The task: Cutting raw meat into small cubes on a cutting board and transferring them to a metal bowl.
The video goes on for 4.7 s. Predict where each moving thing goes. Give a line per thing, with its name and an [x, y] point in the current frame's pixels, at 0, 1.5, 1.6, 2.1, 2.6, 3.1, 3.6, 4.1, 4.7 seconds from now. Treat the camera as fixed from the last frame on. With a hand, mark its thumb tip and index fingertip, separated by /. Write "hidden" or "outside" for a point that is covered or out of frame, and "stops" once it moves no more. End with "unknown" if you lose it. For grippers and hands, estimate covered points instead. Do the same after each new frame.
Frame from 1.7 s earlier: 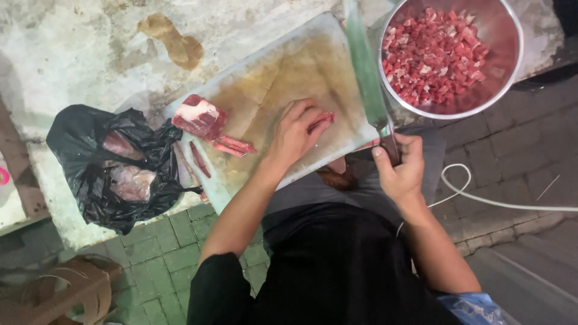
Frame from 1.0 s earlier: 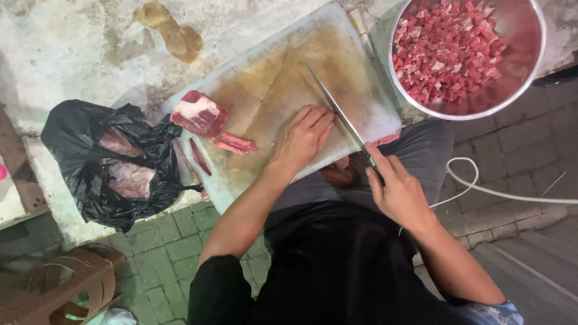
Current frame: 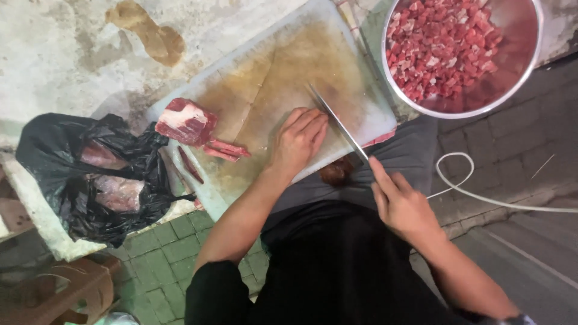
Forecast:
kitchen knife with dark handle: [352, 140] [328, 116] [338, 126] [343, 132] [347, 141] [349, 137] [338, 126] [322, 109] [322, 111]
left hand: [326, 122]/[328, 118] [323, 125]/[322, 120] [322, 128]/[320, 122] [316, 131]/[316, 121] [314, 131]/[318, 120] [312, 128]/[311, 119] [315, 126]/[317, 116] stops
right hand: [375, 181]/[367, 156] [356, 160]/[347, 136] [366, 169]/[356, 144] [369, 177]/[361, 152] [374, 183]/[365, 158] [376, 172]/[368, 147] [367, 169]/[357, 146] [352, 152]/[342, 127] [351, 155]/[339, 130]

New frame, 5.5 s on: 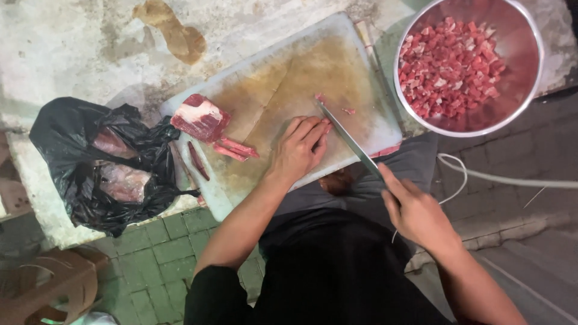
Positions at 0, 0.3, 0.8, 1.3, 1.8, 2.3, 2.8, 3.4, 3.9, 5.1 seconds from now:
kitchen knife with dark handle: [360, 153] [324, 102] [352, 148] [354, 151] [349, 146] [344, 142] [324, 101] [347, 154] [342, 146] [322, 114]
left hand: [325, 134]/[329, 125] [326, 134]/[329, 126] [325, 134]/[327, 129] [325, 134]/[328, 129] [326, 134]/[328, 129] [326, 134]/[327, 130] [326, 136]/[325, 130] [324, 135]/[325, 133] [323, 135]/[325, 132] [322, 141]/[321, 137]
right hand: [385, 193]/[378, 166] [350, 142]/[342, 118] [376, 186]/[367, 162] [377, 190]/[368, 165] [371, 185]/[362, 160] [364, 180]/[356, 154] [347, 143]/[339, 118] [373, 192]/[362, 166] [366, 183]/[356, 158] [349, 153]/[338, 131]

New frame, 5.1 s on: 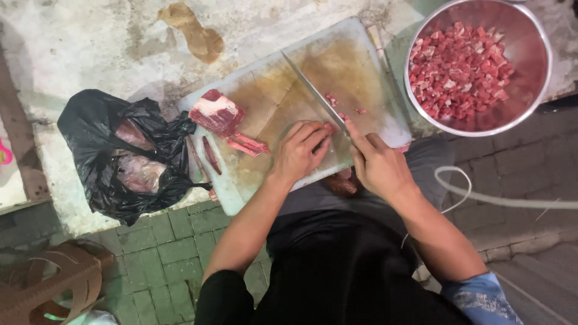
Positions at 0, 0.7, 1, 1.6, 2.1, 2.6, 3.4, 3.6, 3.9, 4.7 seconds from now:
kitchen knife with dark handle: [331, 110] [327, 122] [349, 151] [345, 146] [333, 130] [345, 127] [327, 128] [340, 141] [328, 129] [341, 117]
handful of small meat cubes: [342, 108] [342, 108] [342, 108] [342, 108] [342, 108] [342, 108] [342, 108] [342, 108] [342, 108] [348, 121]
left hand: [330, 136]/[329, 132] [328, 133]/[328, 134] [328, 132]/[328, 132] [327, 133]/[327, 134] [328, 132]/[328, 132] [327, 132]/[325, 131] [326, 133]/[325, 133] [325, 133]/[325, 133] [325, 133]/[325, 132] [365, 162]/[365, 136]
right hand: [356, 149]/[346, 127] [352, 163]/[341, 136] [370, 190]/[362, 166] [365, 183]/[356, 158] [356, 169]/[346, 142] [363, 167]/[357, 144] [351, 166]/[340, 141] [363, 179]/[353, 153] [351, 167]/[341, 140] [372, 161]/[387, 158]

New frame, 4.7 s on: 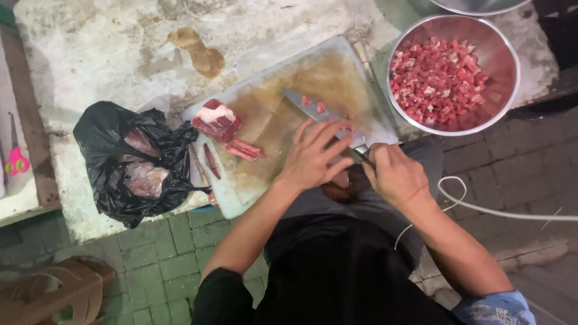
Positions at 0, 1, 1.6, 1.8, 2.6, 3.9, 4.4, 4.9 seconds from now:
kitchen knife with dark handle: [332, 123] [364, 146] [360, 137] [378, 155] [342, 184] [441, 160] [459, 160] [440, 173]
handful of small meat cubes: [336, 122] [350, 128] [352, 71] outside hidden hidden hidden hidden
left hand: [355, 161]/[353, 137] [364, 135]/[343, 106] [361, 59]/[352, 40] outside [547, 69]/[506, 63] outside [488, 47]/[486, 50] [475, 63]/[466, 65]
right hand: [364, 163]/[377, 159] [373, 184]/[375, 167] [354, 186]/[363, 166] [371, 206]/[381, 189] [362, 221]/[362, 203] [445, 220]/[456, 196] [452, 214]/[465, 195] [438, 219]/[447, 198]

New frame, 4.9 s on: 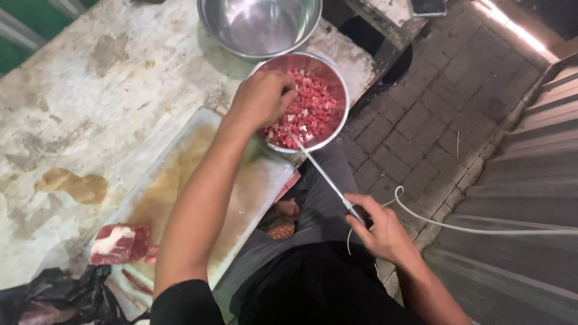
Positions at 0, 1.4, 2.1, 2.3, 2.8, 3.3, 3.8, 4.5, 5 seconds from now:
kitchen knife with dark handle: [329, 181] [251, 180] [269, 184] [270, 192] [267, 199] [267, 206] [254, 199] [265, 204] [265, 201]
pair of raw meat strips: [153, 255] [161, 260] [222, 199] stops
left hand: [294, 93]/[292, 96] [153, 266]/[163, 252] [231, 201]/[225, 192] [231, 194]/[225, 185] [235, 195]/[228, 188] [232, 200]/[228, 196] stops
right hand: [348, 219]/[345, 197] [287, 215]/[283, 196] [297, 218]/[293, 198] [298, 222]/[292, 203] [296, 225]/[288, 207] [295, 230]/[286, 213] [290, 223]/[272, 208] [300, 229]/[281, 211] [300, 225]/[281, 209]

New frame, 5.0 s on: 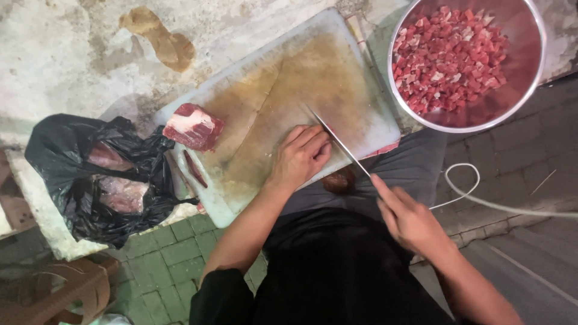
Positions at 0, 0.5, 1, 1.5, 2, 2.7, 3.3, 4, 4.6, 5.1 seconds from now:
kitchen knife with dark handle: [356, 161] [356, 163] [351, 154] [326, 131] [336, 141] [343, 152] [321, 132] [333, 151] [318, 131] [313, 128]
pair of raw meat strips: [325, 136] [325, 138] [325, 134] [324, 140] [325, 139] [324, 140] [319, 144] [317, 143] [318, 142] [317, 150]
left hand: [329, 141]/[329, 138] [329, 142]/[329, 139] [330, 142]/[329, 139] [329, 145]/[328, 144] [329, 144]/[329, 144] [328, 143]/[327, 142] [325, 149]/[324, 147] [322, 146]/[321, 144] [321, 147]/[321, 145] [321, 152]/[319, 150]
right hand: [380, 203]/[370, 179] [379, 208]/[370, 180] [373, 201]/[365, 172] [357, 178]/[346, 152] [361, 186]/[351, 161] [368, 195]/[358, 167] [351, 177]/[340, 151] [360, 190]/[348, 165] [345, 177]/[335, 151] [344, 171]/[331, 145]

